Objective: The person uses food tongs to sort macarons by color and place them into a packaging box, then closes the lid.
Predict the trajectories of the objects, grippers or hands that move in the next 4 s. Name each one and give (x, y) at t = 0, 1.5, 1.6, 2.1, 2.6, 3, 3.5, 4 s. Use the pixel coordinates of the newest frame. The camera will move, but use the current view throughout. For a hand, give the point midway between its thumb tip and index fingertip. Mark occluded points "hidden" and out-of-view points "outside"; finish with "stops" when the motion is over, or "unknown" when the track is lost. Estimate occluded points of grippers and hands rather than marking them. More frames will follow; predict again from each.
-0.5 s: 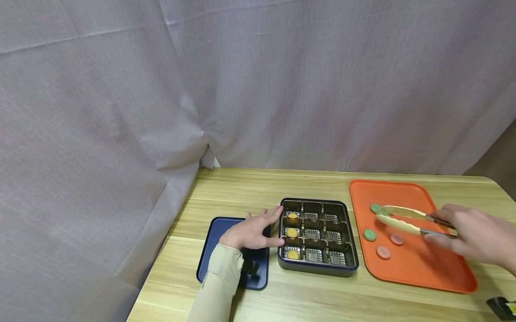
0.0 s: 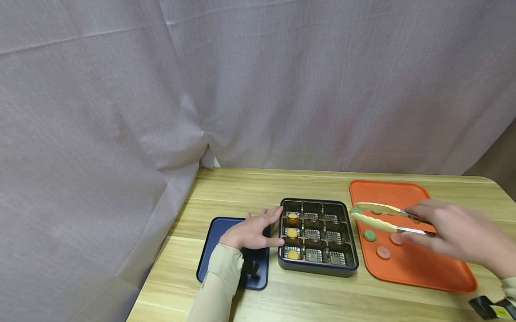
yellow-tipped metal tongs: (397, 228) (355, 259) (356, 259) (360, 257) (386, 245) (404, 244) (412, 248) (408, 251)
green macaron: (356, 211) (316, 255) stops
right hand: (407, 225) (368, 252) (368, 252) (371, 248) (394, 242) (415, 240) (424, 244) (421, 246)

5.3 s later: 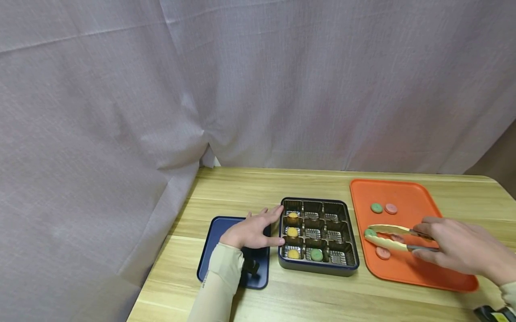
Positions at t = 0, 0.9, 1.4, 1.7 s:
yellow-tipped metal tongs: (406, 247) (407, 235) (398, 227) hidden
green macaron: (371, 233) (369, 220) (359, 212) hidden
right hand: (419, 244) (417, 232) (408, 224) unknown

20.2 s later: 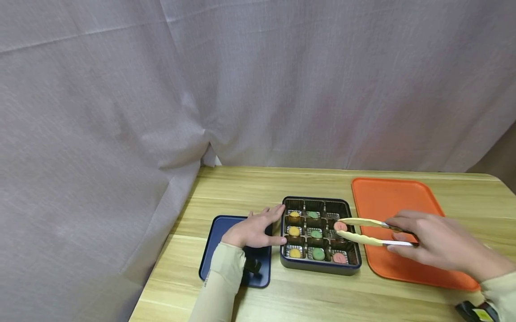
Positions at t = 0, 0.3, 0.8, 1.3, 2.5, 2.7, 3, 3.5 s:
yellow-tipped metal tongs: (382, 242) (379, 241) (380, 241) (390, 241) (443, 256) (444, 258) (444, 258) hidden
right hand: (391, 239) (388, 237) (388, 237) (400, 238) (456, 252) stops

